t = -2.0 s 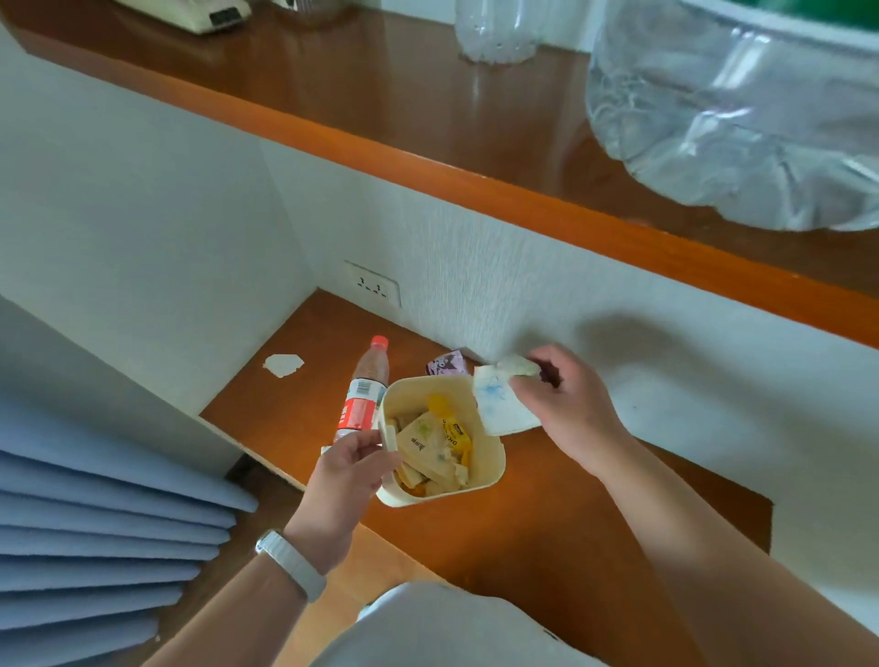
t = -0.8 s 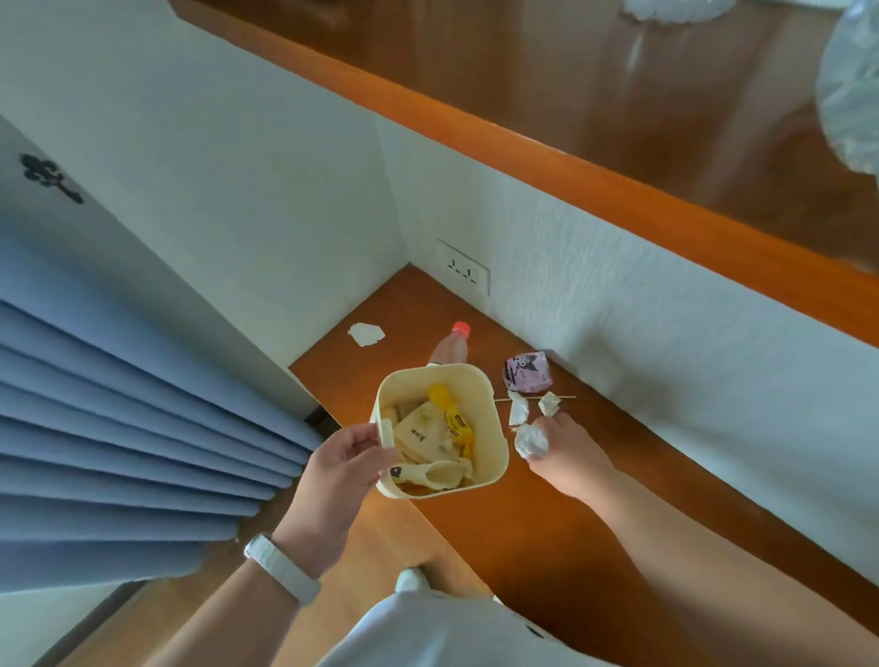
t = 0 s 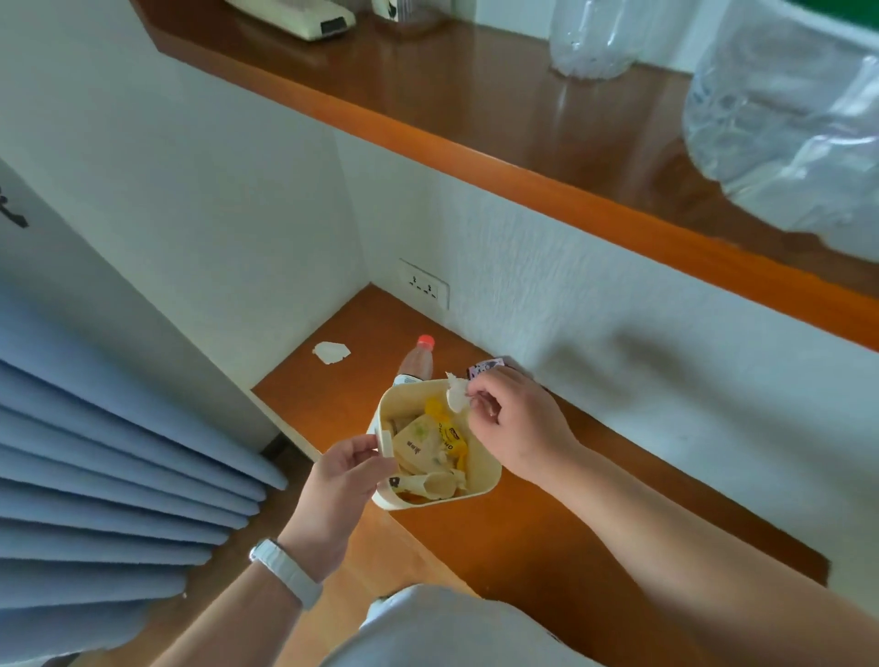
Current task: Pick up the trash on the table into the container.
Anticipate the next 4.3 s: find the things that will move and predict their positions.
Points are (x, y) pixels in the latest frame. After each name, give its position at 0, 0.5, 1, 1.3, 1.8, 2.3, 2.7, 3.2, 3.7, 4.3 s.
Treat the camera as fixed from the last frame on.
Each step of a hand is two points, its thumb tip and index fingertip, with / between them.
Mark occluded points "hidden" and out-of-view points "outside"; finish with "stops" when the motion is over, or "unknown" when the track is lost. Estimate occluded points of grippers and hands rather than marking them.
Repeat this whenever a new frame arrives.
cream plastic container: (438, 444) (435, 433) (411, 441) (416, 445) (436, 447) (450, 446) (428, 443) (373, 444) (374, 446) (363, 449)
small tissue wad: (510, 400) (510, 400) (523, 433) (530, 452) (542, 482) (489, 394) hidden hidden hidden hidden
narrow white tissue piece: (483, 410) (483, 410) (483, 410) (483, 410) (483, 410) (481, 413) (480, 415) (478, 417) (435, 419) (345, 424)
left hand: (394, 459)/(394, 449) (389, 448)/(391, 437) (364, 470)/(366, 454) (370, 471)/(370, 458) (386, 465)/(388, 451) (404, 457)/(407, 448) (389, 463)/(389, 451) (326, 479)/(328, 464) (326, 478)/(328, 464) (326, 463)/(333, 449)
right hand: (474, 401)/(470, 398) (501, 399)/(500, 383) (506, 422)/(499, 400) (516, 430)/(506, 418) (543, 485)/(540, 468) (482, 404)/(490, 388) (442, 417)/(442, 394) (475, 424)/(466, 402) (481, 433)/(478, 436) (359, 423)/(354, 416)

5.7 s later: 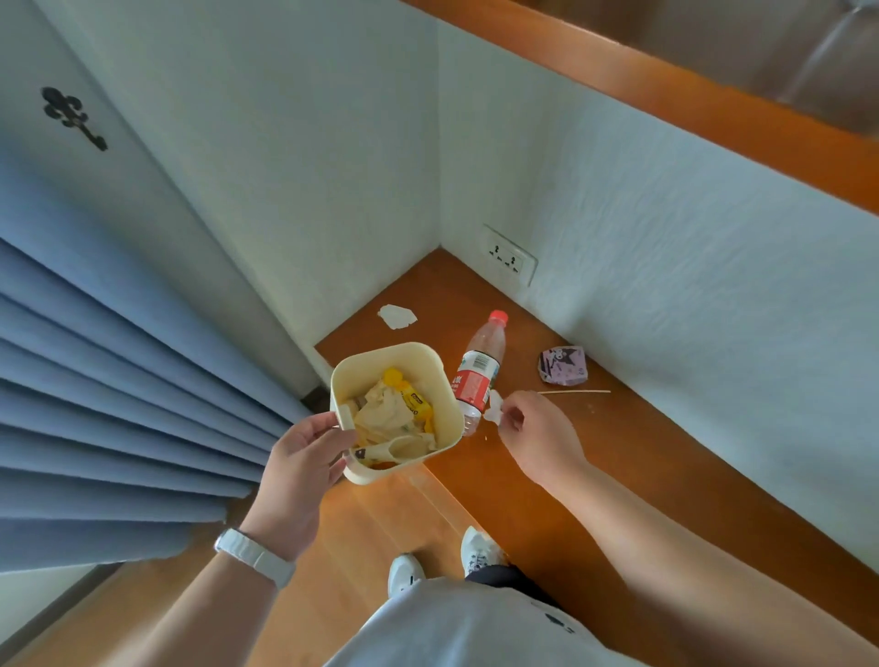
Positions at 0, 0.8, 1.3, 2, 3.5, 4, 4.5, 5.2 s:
cream plastic container: (397, 411) (353, 435) (309, 448) (322, 439) (303, 360) (313, 341) (386, 319) (421, 324)
flat white paper scrap: (397, 316) (397, 316) (397, 316) (397, 316) (386, 328) (318, 316) hidden hidden
crumpled white tissue: (493, 407) (429, 436) hidden hidden hidden hidden hidden hidden
tiny white paper scrap: hidden hidden (420, 435) (396, 394) hidden hidden hidden hidden
left hand: (351, 435)/(355, 423) (311, 461)/(315, 446) (269, 481)/(271, 467) (283, 470)/(286, 456) (265, 388)/(266, 385) (292, 360)/(299, 355) (342, 327)/(350, 318) (375, 329)/(381, 323)
right hand: (496, 416)/(499, 412) (425, 408)/(426, 395) (419, 430)/(412, 413) (399, 393)/(401, 394) (394, 327)/(391, 331) (327, 323)/(319, 319) (425, 298)/(429, 294) (551, 393)/(545, 389)

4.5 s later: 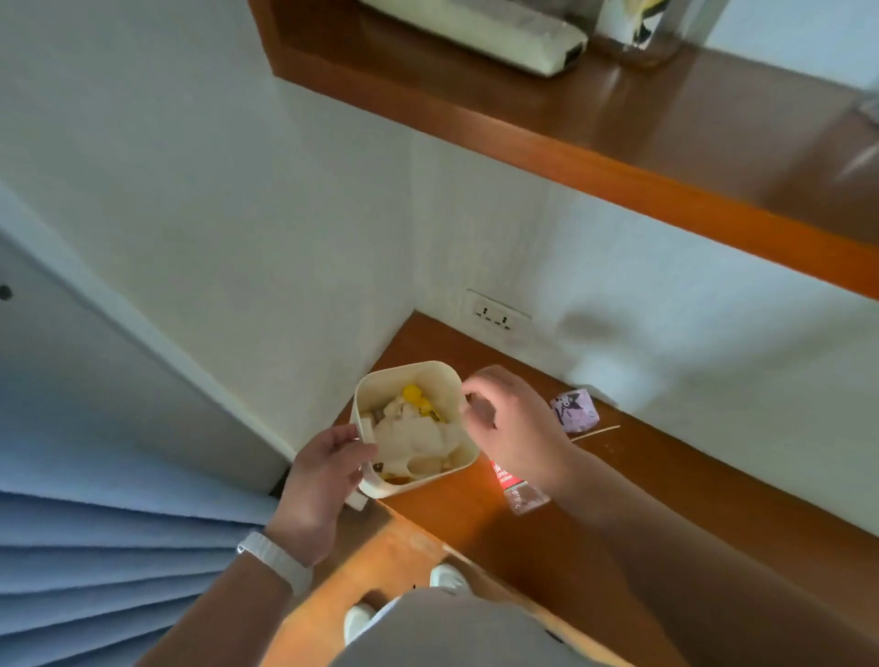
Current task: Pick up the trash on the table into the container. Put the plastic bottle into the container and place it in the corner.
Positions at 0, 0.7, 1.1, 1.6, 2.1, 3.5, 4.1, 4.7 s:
cream plastic container: (415, 428) (449, 420) (457, 433) (464, 434) (429, 431) (445, 437) (433, 450) (413, 421)
red-capped plastic bottle: (516, 484) (516, 484) (516, 484) (516, 484) (516, 484) (516, 484) (516, 484) (501, 442)
purple wrapper: (574, 410) (574, 410) (574, 410) (574, 410) (574, 410) (537, 380) (422, 439) (360, 417)
thin wooden stick: (595, 432) (583, 442) (557, 447) (585, 377) (502, 431) (493, 448) hidden hidden
left hand: (370, 450)/(374, 436) (405, 442)/(406, 430) (414, 456)/(416, 446) (420, 451)/(421, 437) (380, 453)/(382, 439) (404, 468)/(405, 454) (398, 464)/(402, 448) (368, 445)/(366, 434)
right hand: (463, 403)/(461, 394) (572, 446)/(563, 441) (574, 451)/(576, 451) (589, 380)/(596, 377) (502, 442)/(502, 432) (541, 396)/(540, 390) (441, 427)/(429, 418) (492, 427)/(518, 410)

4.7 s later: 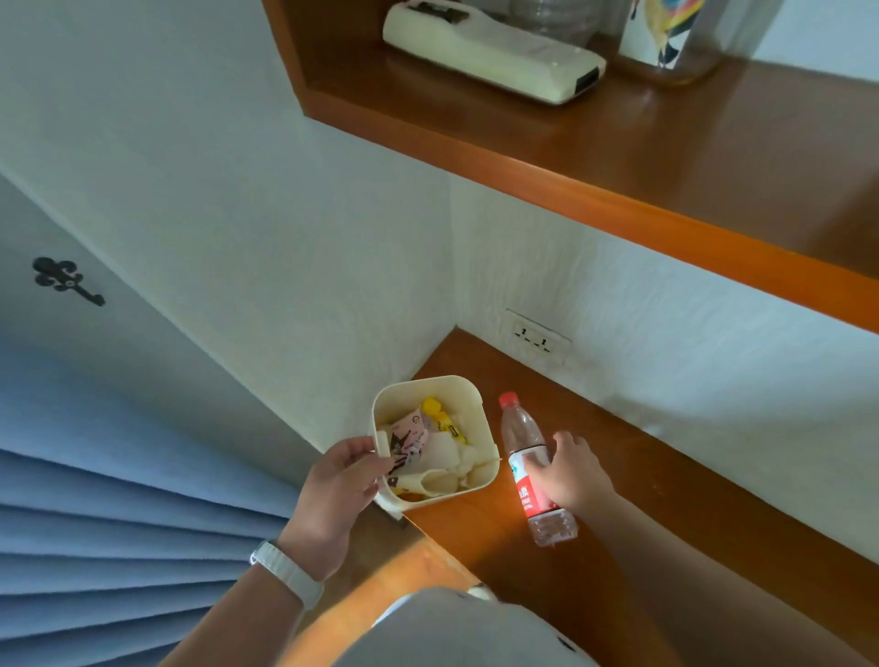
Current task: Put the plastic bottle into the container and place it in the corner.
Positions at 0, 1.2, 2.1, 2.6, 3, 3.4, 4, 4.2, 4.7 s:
cream plastic container: (435, 441) (412, 451) (409, 441) (407, 433) (410, 442) (426, 440) (438, 406) (440, 386) (449, 345)
red-capped plastic bottle: (533, 470) (444, 392) (444, 406) (442, 381) (455, 364) stops
left hand: (388, 462)/(389, 449) (365, 456)/(369, 443) (366, 449)/(367, 434) (363, 434)/(366, 426) (369, 444)/(375, 437) (393, 444)/(398, 437) (418, 421)/(419, 418) (423, 403)/(423, 400) (444, 364)/(437, 368)
right hand: (523, 454)/(553, 438) (410, 426)/(431, 378) (426, 408)/(448, 376) (427, 409)/(452, 375) (431, 457)/(463, 415) (447, 461)/(487, 437) (439, 425)/(477, 393) (447, 402)/(475, 372) (466, 342)/(475, 332)

